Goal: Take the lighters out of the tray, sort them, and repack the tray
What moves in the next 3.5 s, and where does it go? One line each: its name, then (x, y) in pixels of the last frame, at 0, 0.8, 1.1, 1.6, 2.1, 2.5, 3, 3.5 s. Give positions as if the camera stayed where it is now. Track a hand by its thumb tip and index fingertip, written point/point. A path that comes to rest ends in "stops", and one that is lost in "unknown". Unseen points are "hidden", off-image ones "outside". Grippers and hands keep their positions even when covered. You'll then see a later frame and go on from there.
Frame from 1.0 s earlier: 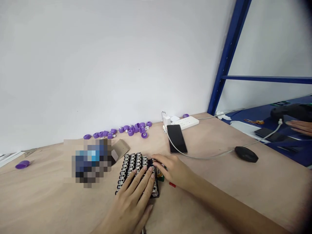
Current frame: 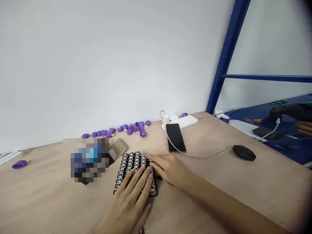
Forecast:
left hand: (147, 196)/(155, 176) (147, 194)/(155, 176) (148, 195)/(156, 176) (145, 193)/(155, 176) (145, 191)/(154, 177) (148, 191)/(155, 176) (146, 193)/(155, 177) (134, 233)/(133, 219)
right hand: (151, 163)/(145, 159) (153, 160)/(148, 159) (152, 162)/(146, 163) (151, 157)/(147, 158) (152, 162)/(149, 163) (152, 160)/(151, 162) (154, 165)/(154, 170) unknown

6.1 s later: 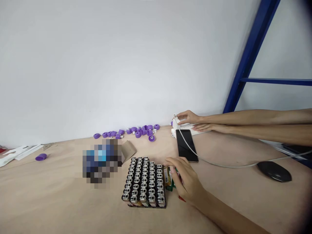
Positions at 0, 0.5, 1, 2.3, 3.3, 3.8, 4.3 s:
green lighter: (176, 179) (176, 179) (176, 179) (176, 179) (185, 221) outside (172, 151)
green lighter: (170, 185) (170, 185) (170, 185) (170, 185) (176, 220) hidden hidden
dark blue lighter: hidden outside (176, 163) hidden hidden hidden hidden
right hand: (176, 172)/(167, 163) outside (182, 163)/(180, 159) (172, 174)/(170, 156) outside/(171, 213) (169, 229)/(164, 233) (176, 142)/(174, 143)

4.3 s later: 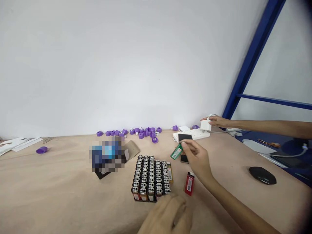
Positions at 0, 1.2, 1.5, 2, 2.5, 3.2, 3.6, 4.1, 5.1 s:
green lighter: (177, 151) (158, 159) hidden hidden hidden hidden hidden hidden hidden
green lighter: hidden hidden (158, 178) (162, 147) (159, 157) hidden hidden hidden hidden
left hand: (181, 222)/(187, 207) (160, 191)/(164, 168) (161, 173)/(166, 169) (162, 171)/(162, 165) (178, 196)/(168, 166) (175, 196)/(167, 166) (172, 196)/(167, 166) (163, 198)/(168, 172) (164, 181)/(169, 180)
right hand: (182, 143)/(179, 144) (159, 157)/(167, 165) (159, 149)/(156, 153) (164, 139)/(163, 139) (160, 155)/(163, 163) (164, 146)/(159, 146) (175, 189)/(172, 162) (173, 184)/(170, 160) (175, 170)/(168, 161)

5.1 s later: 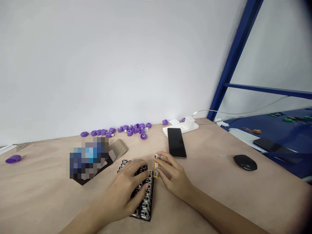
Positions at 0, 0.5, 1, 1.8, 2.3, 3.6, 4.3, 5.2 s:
red lighter: (176, 179) (176, 179) (177, 178) (165, 166) (157, 163) hidden hidden hidden
left hand: (146, 183)/(153, 180) (147, 183)/(155, 178) (146, 186)/(154, 180) (144, 185)/(153, 173) (143, 186)/(156, 170) (143, 186)/(153, 175) (144, 188)/(155, 171) (136, 171)/(143, 158)
right hand: (161, 167)/(153, 160) (157, 170)/(150, 158) (176, 168)/(170, 156) (163, 164)/(162, 157) (156, 161)/(157, 159) (155, 177)/(147, 172) (154, 173)/(151, 175) (153, 180)/(152, 158)

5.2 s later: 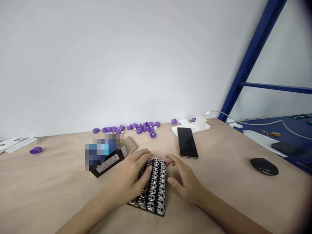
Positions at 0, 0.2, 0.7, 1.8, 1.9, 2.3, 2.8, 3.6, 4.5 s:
left hand: (152, 166)/(157, 155) (136, 157)/(141, 148) (125, 163)/(137, 158) (127, 166)/(135, 158) (127, 166)/(134, 158) (128, 166)/(135, 158) (127, 167)/(134, 159) (128, 166)/(135, 158) (127, 172)/(135, 156)
right hand: (167, 177)/(165, 155) (165, 214)/(168, 157) (163, 164)/(156, 162) (170, 155)/(167, 152) (172, 154)/(169, 151) (170, 160)/(170, 153) (169, 160)/(166, 150) (167, 163)/(159, 153) (167, 215)/(169, 159)

